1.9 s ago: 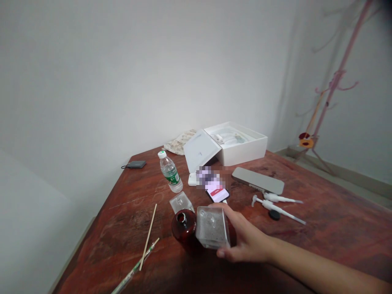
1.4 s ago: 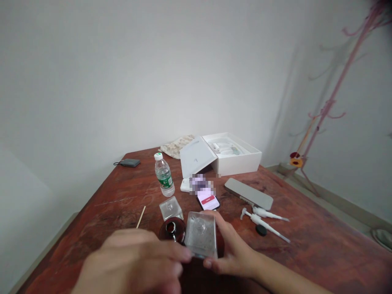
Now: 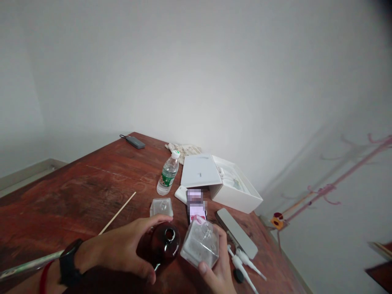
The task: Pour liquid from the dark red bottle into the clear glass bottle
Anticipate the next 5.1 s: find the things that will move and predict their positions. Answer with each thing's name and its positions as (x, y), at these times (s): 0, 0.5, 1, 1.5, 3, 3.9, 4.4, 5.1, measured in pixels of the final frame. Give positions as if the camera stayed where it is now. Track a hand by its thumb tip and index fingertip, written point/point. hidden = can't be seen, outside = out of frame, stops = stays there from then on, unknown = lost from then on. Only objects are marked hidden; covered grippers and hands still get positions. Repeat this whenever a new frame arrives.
dark red bottle: (162, 244) (160, 247) (163, 246) (162, 239) (164, 243) (165, 252) (165, 255) (164, 247)
clear square glass bottle: (200, 244) (205, 234) (210, 234) (226, 225) (205, 237) (210, 246) (214, 249) (209, 236)
left hand: outside/(171, 222) (161, 288)/(173, 234) (166, 286)/(179, 227) (163, 272)/(171, 215) (168, 278)/(173, 220) (167, 291)/(174, 227) outside/(176, 234) (163, 279)/(172, 228)
right hand: (203, 267)/(208, 227) (218, 248)/(208, 222) (225, 245)/(210, 219) (242, 233)/(227, 213) (213, 259)/(210, 217) (217, 277)/(215, 215) (215, 278)/(215, 217) (208, 257)/(208, 205)

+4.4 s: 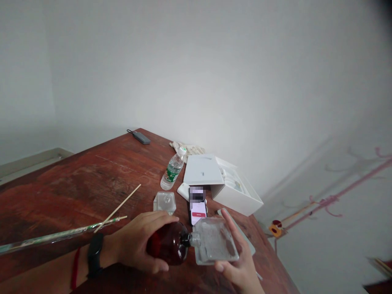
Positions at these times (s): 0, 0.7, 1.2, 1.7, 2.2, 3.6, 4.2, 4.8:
clear square glass bottle: (214, 241) (210, 229) (211, 228) (212, 228) (213, 227) (215, 230) stops
left hand: (168, 278)/(178, 226) (165, 265)/(174, 220) (165, 263)/(175, 220) (163, 265)/(176, 221) (163, 266)/(175, 221) (168, 274)/(176, 224) (172, 283)/(178, 227) (172, 285)/(180, 226)
right hand: (215, 266)/(217, 213) (209, 247)/(211, 201) (207, 246)/(211, 201) (209, 245)/(212, 200) (207, 247)/(213, 199) (207, 252)/(213, 201) (209, 256)/(213, 204) (213, 257)/(214, 203)

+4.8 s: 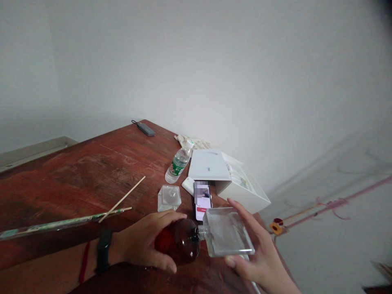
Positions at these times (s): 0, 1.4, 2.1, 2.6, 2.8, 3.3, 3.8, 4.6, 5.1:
clear square glass bottle: (227, 232) (226, 232) (225, 232) (225, 232) (223, 232) (222, 230) (219, 229) (217, 228) (214, 229)
left hand: (179, 281)/(187, 221) (177, 280)/(187, 222) (177, 277)/(187, 219) (173, 279)/(186, 221) (175, 279)/(186, 222) (177, 278)/(185, 222) (176, 276)/(184, 220) (175, 274)/(183, 220) (173, 278)/(181, 223)
right hand: (224, 259)/(225, 201) (222, 257)/(223, 199) (222, 261)/(221, 200) (216, 259)/(220, 201) (214, 257)/(217, 200) (213, 253)/(215, 198) (213, 257)/(213, 197) (210, 252)/(210, 197) (211, 251)/(207, 196)

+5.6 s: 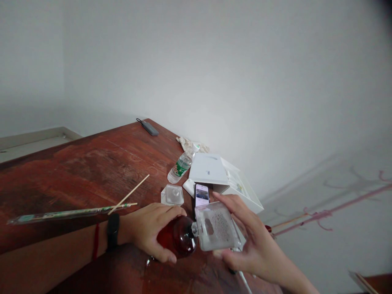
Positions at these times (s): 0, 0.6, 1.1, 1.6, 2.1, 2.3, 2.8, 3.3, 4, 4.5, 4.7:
clear square glass bottle: (216, 226) (213, 227) (211, 227) (209, 226) (205, 223) (204, 222) (203, 222) (203, 222) (212, 227) (207, 230) (207, 234)
left hand: (179, 268)/(185, 221) (177, 269)/(184, 222) (176, 274)/(181, 223) (175, 273)/(180, 224) (172, 268)/(180, 222) (172, 266)/(179, 221) (171, 265)/(180, 220) (170, 263)/(181, 219) (170, 267)/(180, 223) (157, 226)/(173, 214) (161, 217)/(175, 211)
right hand: (215, 246)/(211, 195) (212, 249)/(207, 195) (210, 249)/(203, 193) (207, 247)/(200, 193) (204, 241)/(194, 189) (204, 239)/(192, 189) (201, 240)/(187, 189) (201, 240)/(187, 188) (209, 252)/(210, 199) (222, 238)/(210, 211) (223, 238)/(206, 215)

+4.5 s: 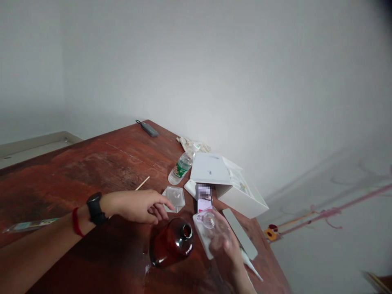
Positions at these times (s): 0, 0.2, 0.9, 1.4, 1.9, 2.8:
clear square glass bottle: (209, 234) (210, 237) (201, 243) (207, 239) (205, 240) (201, 241)
left hand: (156, 230)/(174, 217) (161, 221)/(176, 214) (170, 213)/(163, 214) (172, 200)/(165, 202) (174, 205)/(163, 201) (168, 189)/(159, 187)
right hand: (225, 242)/(212, 212) (226, 241)/(208, 217) (212, 263)/(198, 221) (216, 250)/(203, 227) (216, 251)/(199, 224) (208, 253)/(198, 224)

